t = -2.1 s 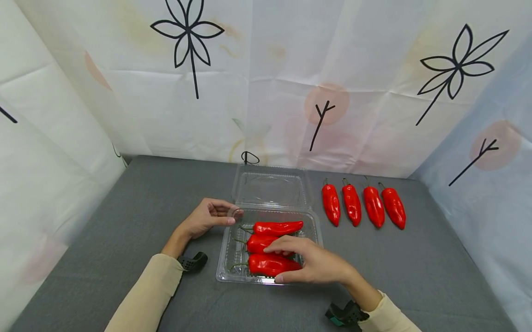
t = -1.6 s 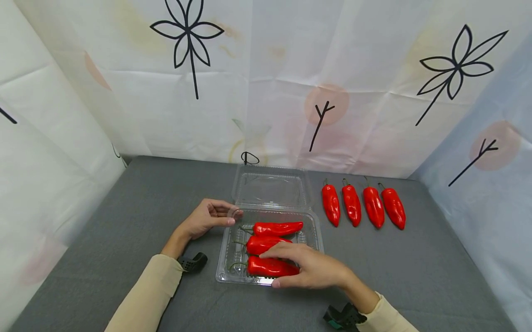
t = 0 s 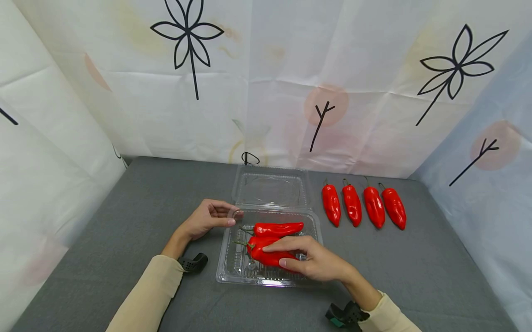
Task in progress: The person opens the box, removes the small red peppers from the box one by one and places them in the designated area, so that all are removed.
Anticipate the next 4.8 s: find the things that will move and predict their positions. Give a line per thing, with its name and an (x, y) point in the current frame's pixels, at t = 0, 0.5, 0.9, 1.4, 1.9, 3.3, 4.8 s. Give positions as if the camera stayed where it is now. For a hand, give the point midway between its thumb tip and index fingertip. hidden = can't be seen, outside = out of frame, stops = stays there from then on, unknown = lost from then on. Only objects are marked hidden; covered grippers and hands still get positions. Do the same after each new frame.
small red pepper: (275, 257) (280, 251) (283, 248) (287, 242) (291, 238) (328, 220) (388, 207)
right hand: (270, 259) (275, 248) (278, 242) (283, 234) (287, 231) (328, 213) (389, 199)

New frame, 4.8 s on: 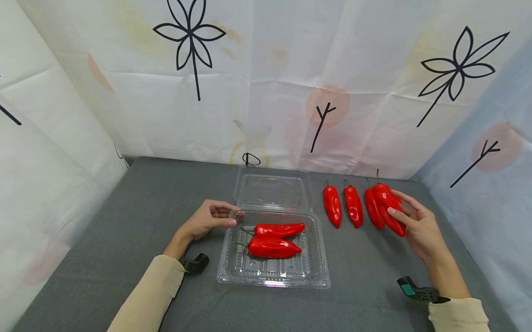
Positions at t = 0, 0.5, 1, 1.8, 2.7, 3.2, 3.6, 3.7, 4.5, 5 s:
small red pepper: (389, 208) (401, 207) (417, 208) (414, 212) stops
right hand: (390, 200) (406, 199) (417, 198) (414, 204) (410, 203) (411, 203) (412, 204) (414, 205) (417, 202) (405, 200)

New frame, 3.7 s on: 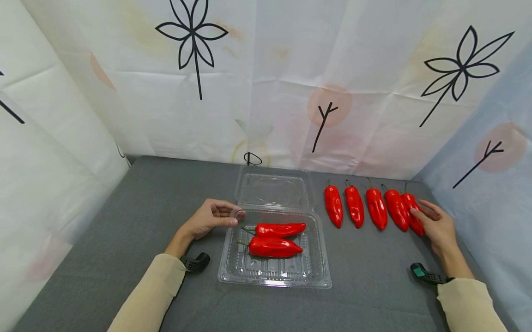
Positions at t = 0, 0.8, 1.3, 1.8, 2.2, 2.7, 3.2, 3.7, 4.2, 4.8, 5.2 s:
right hand: (416, 205) (419, 203) (407, 201) (389, 194) (369, 192) (359, 194) (345, 198) (320, 212) (291, 231) (277, 242) (270, 249)

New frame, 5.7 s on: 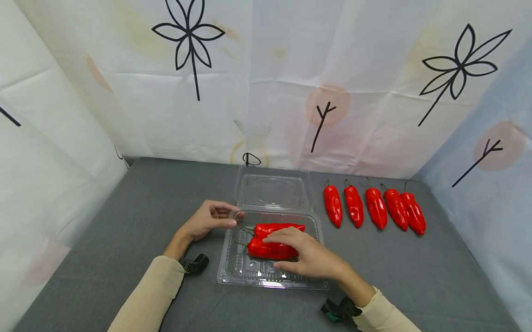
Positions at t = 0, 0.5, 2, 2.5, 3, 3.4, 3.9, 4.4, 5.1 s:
small red pepper: (272, 249) (272, 257) (273, 259) (273, 259) (274, 253) (278, 244) (294, 230) (312, 222) (348, 211)
right hand: (268, 256) (268, 264) (267, 269) (268, 271) (268, 264) (273, 253) (290, 238) (310, 227) (346, 211)

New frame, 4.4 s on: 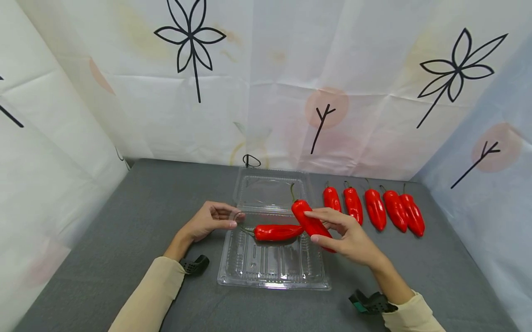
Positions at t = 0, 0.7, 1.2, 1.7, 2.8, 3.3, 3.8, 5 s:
small red pepper: (312, 223) (348, 212) (367, 209) (388, 206) (427, 209) (429, 214) (424, 215) (424, 216)
right hand: (310, 227) (345, 212) (364, 207) (386, 202) (423, 202) (426, 208) stops

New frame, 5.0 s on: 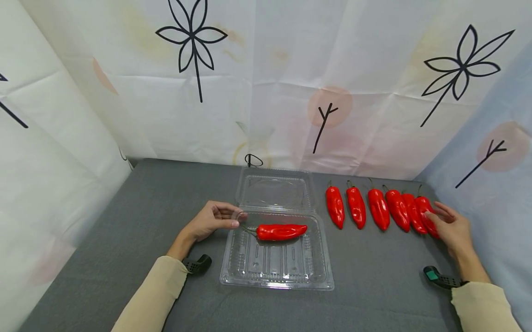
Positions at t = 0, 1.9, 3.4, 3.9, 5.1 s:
right hand: (433, 208) (375, 191) (314, 212) (292, 229) (273, 240)

